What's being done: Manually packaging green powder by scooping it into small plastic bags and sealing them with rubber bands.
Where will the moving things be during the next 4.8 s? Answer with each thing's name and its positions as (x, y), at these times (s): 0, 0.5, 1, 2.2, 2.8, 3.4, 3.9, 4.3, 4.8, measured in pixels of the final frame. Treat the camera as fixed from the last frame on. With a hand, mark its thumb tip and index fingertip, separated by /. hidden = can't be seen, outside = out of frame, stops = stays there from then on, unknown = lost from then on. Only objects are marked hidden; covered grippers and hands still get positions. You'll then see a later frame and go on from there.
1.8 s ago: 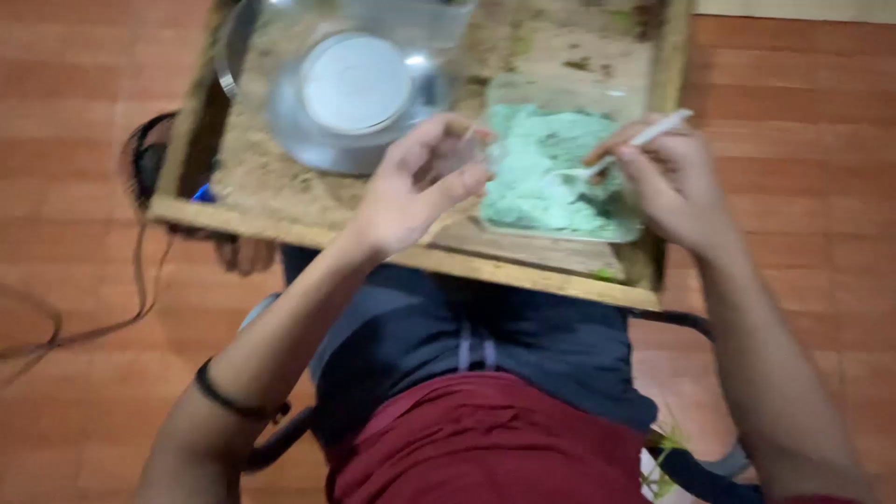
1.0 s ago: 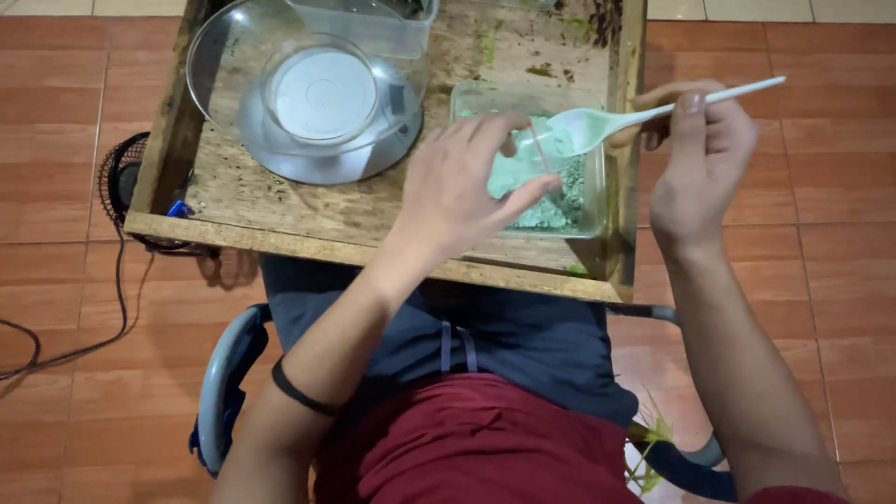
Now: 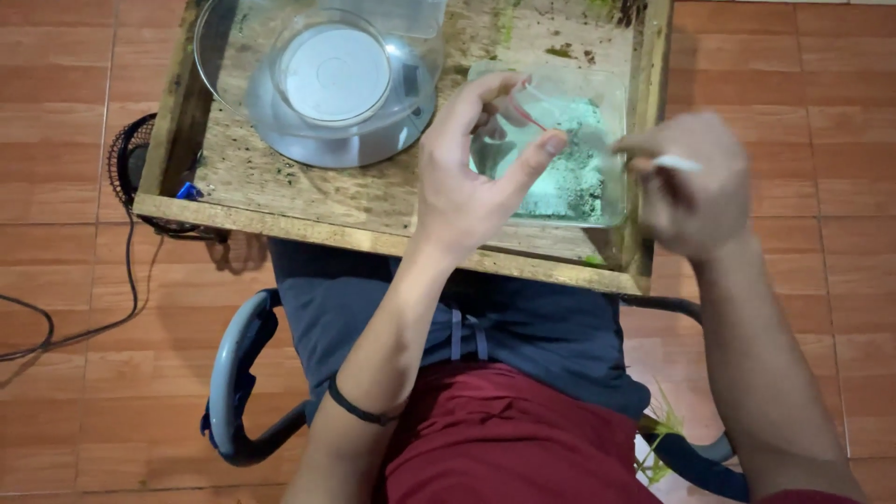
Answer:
white plastic spoon: (637, 153) (654, 153) (641, 156) (634, 152) (721, 85) (732, 66) (601, 160) (555, 164) (645, 106)
small clear zip bag: (525, 123) (513, 131) (513, 134) (518, 135) (545, 149) (548, 124) (503, 115) (498, 117) (505, 120)
left hand: (552, 139)/(523, 81) (540, 145)/(520, 97) (543, 150)/(519, 100) (548, 155)/(528, 105) (577, 170)/(546, 124) (577, 151)/(553, 95) (528, 122)/(513, 79) (520, 127)/(507, 88) (528, 132)/(514, 89)
right hand: (636, 163)/(613, 155) (659, 151)/(621, 154) (637, 150)/(613, 165) (640, 134)/(606, 159) (767, 53)/(713, 76) (809, 54)/(722, 50) (584, 160)/(578, 159) (557, 167)/(539, 158) (655, 85)/(626, 118)

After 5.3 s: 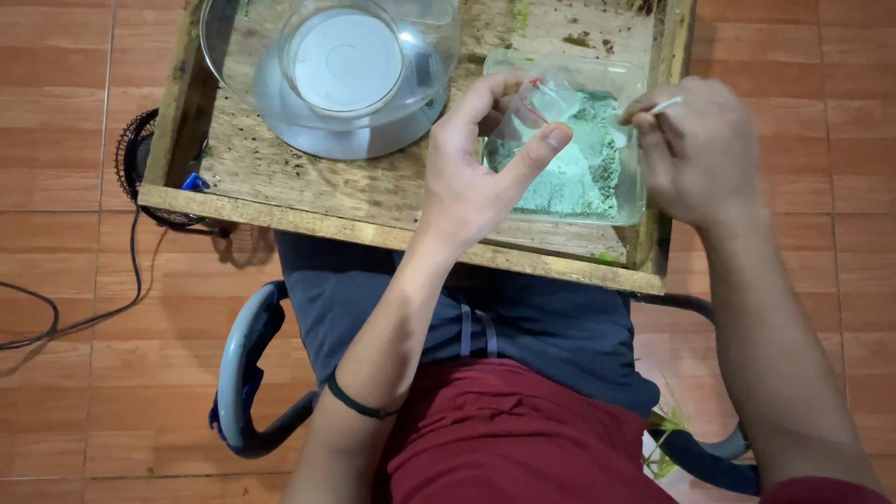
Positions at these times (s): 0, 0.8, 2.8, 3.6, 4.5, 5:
white plastic spoon: (643, 118) (725, 68) (649, 103) (649, 103) (580, 101) (646, 139)
small clear zip bag: (535, 115) (575, 118) (545, 107) (538, 101) (508, 92) (515, 101)
left hand: (557, 129)/(539, 80) (600, 138)/(578, 92) (576, 126)/(555, 72) (572, 122)/(550, 64) (536, 115)/(511, 53) (542, 123)/(518, 66)
right hand: (636, 109)/(625, 125) (772, 39)/(722, 62) unknown

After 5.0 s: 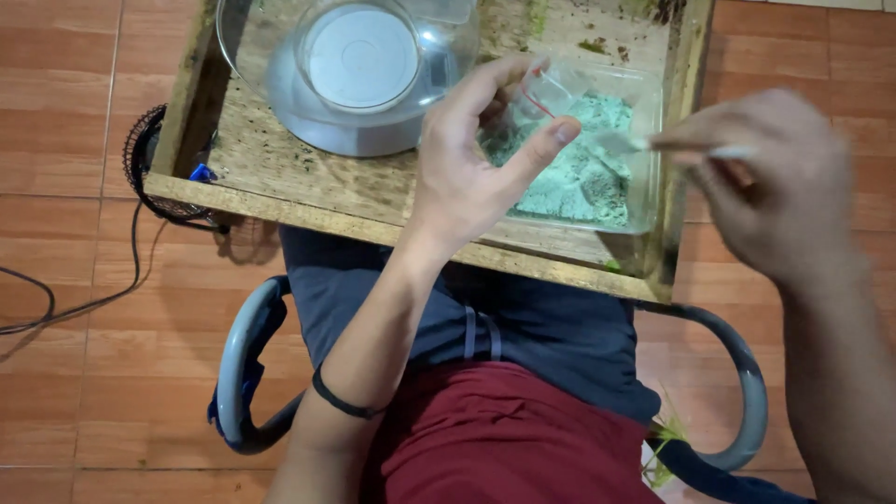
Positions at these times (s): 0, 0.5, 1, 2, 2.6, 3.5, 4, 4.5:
white plastic spoon: (669, 146) (639, 155) (657, 141) (663, 169) (684, 155) (794, 73) (687, 103) (658, 192)
small clear zip bag: (539, 101) (539, 104) (543, 109) (549, 121) (549, 113) (602, 134) (559, 88) (533, 83)
left hand: (567, 125)/(543, 66) (569, 131)/(545, 73) (574, 135)/(555, 78) (574, 143)/(556, 84) (578, 140)/(555, 83) (640, 160)/(616, 100) (594, 108)/(568, 50) (568, 100)/(544, 44)
right hand: (660, 153)/(650, 149) (636, 144)/(629, 176) (659, 128)/(639, 143) (667, 150)/(645, 176) (695, 130)/(668, 153) (824, 41)/(758, 65) (690, 101)/(667, 98) (631, 186)/(598, 183)

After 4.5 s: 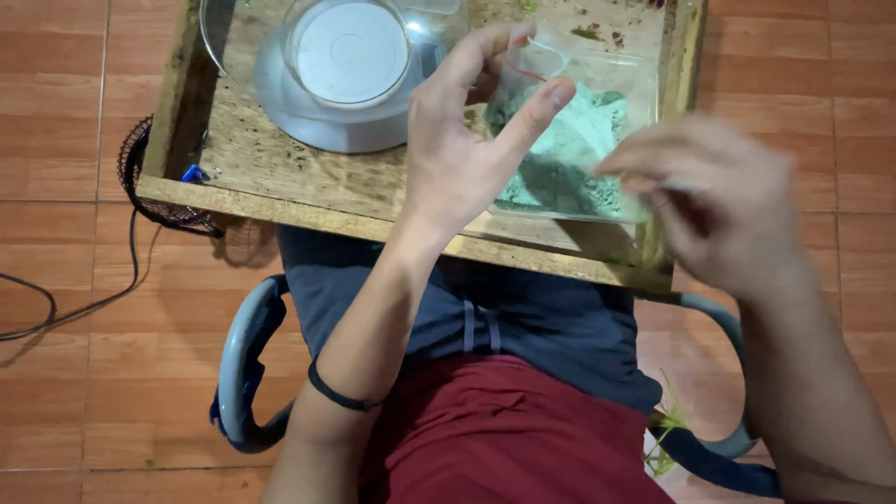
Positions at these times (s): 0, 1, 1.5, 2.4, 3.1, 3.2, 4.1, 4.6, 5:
white plastic spoon: (652, 182) (683, 136) (660, 98) (680, 107) (753, 49) (754, 59) (682, 135) (642, 121) (639, 76)
small clear zip bag: (524, 73) (534, 95) (534, 97) (534, 98) (583, 116) (582, 114) (525, 85) (526, 94) (518, 95)
left hand: (559, 90)/(534, 33) (568, 112)/(546, 57) (567, 113)/(545, 55) (567, 118)/(547, 66) (629, 138)/(602, 75) (629, 134)/(598, 75) (543, 75)/(531, 44) (524, 79)/(542, 55) (474, 52)/(576, 87)
right hand: (626, 176)/(593, 174) (694, 111)/(665, 127) (666, 90)/(645, 93) (712, 77)/(680, 102) (822, 7)/(760, 29) (788, 40)/(731, 44) (698, 107)/(669, 125) (647, 105)/(618, 120) (640, 69)/(615, 78)

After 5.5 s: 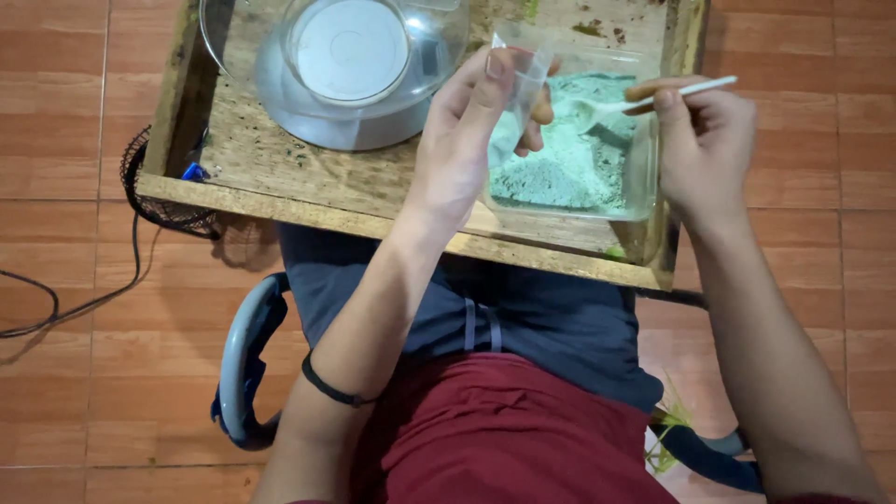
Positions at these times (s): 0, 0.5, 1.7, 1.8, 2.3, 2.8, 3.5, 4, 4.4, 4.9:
white plastic spoon: (647, 101) (682, 86) (781, 36) (779, 31) (844, 12) (660, 134) (684, 158) (708, 133) (802, 60) (792, 33)
small clear zip bag: (515, 92) (530, 99) (578, 105) (592, 94) (580, 87) (562, 92) (549, 96) (545, 97) (585, 107) (598, 98)
left hand: (497, 70)/(543, 69) (567, 101)/(556, 91) (619, 131)/(586, 74) (636, 128)/(602, 72) (614, 97)/(596, 69) (590, 109)/(574, 68) (577, 124)/(559, 64) (576, 121)/(556, 70) (620, 135)/(584, 81) (635, 124)/(599, 87)
right hand: (655, 87)/(626, 100) (721, 61)/(698, 98) outside/(814, 22) outside/(812, 11) (886, 45)/(854, 30) (652, 123)/(625, 147) (699, 130)/(663, 151) (764, 101)/(731, 134) (893, 34)/(854, 54) (858, 50)/(826, 32)

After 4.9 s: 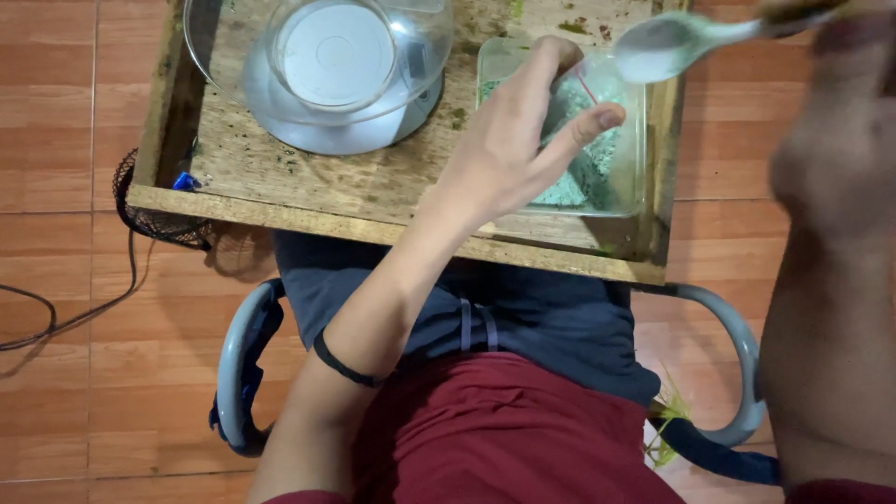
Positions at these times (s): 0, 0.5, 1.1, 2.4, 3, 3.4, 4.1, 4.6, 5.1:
white plastic spoon: (770, 25) (609, 137) (647, 75) (662, 83) (782, 13) (752, 37) (675, 126) (707, 111) (774, 34)
small clear zip bag: (580, 95) (535, 82) (513, 80) (519, 78) (574, 93) (587, 92) (528, 81) (529, 86) (553, 86)
left hand: (616, 120)/(582, 83) (564, 100)/(547, 61) (532, 100)/(530, 62) (534, 96)/(526, 69) (608, 123)/(565, 75) (627, 120)/(588, 60) (557, 101)/(535, 53) (557, 106)/(532, 71) (590, 124)/(555, 63)
right hand: (835, 41)/(804, 24) (604, 135)/(595, 122) (659, 66)/(640, 96) (681, 57)/(655, 74) outside/(820, 6) (789, 13)/(729, 23) (689, 104)/(659, 117) (743, 82)/(693, 101) (860, 16)/(807, 34)

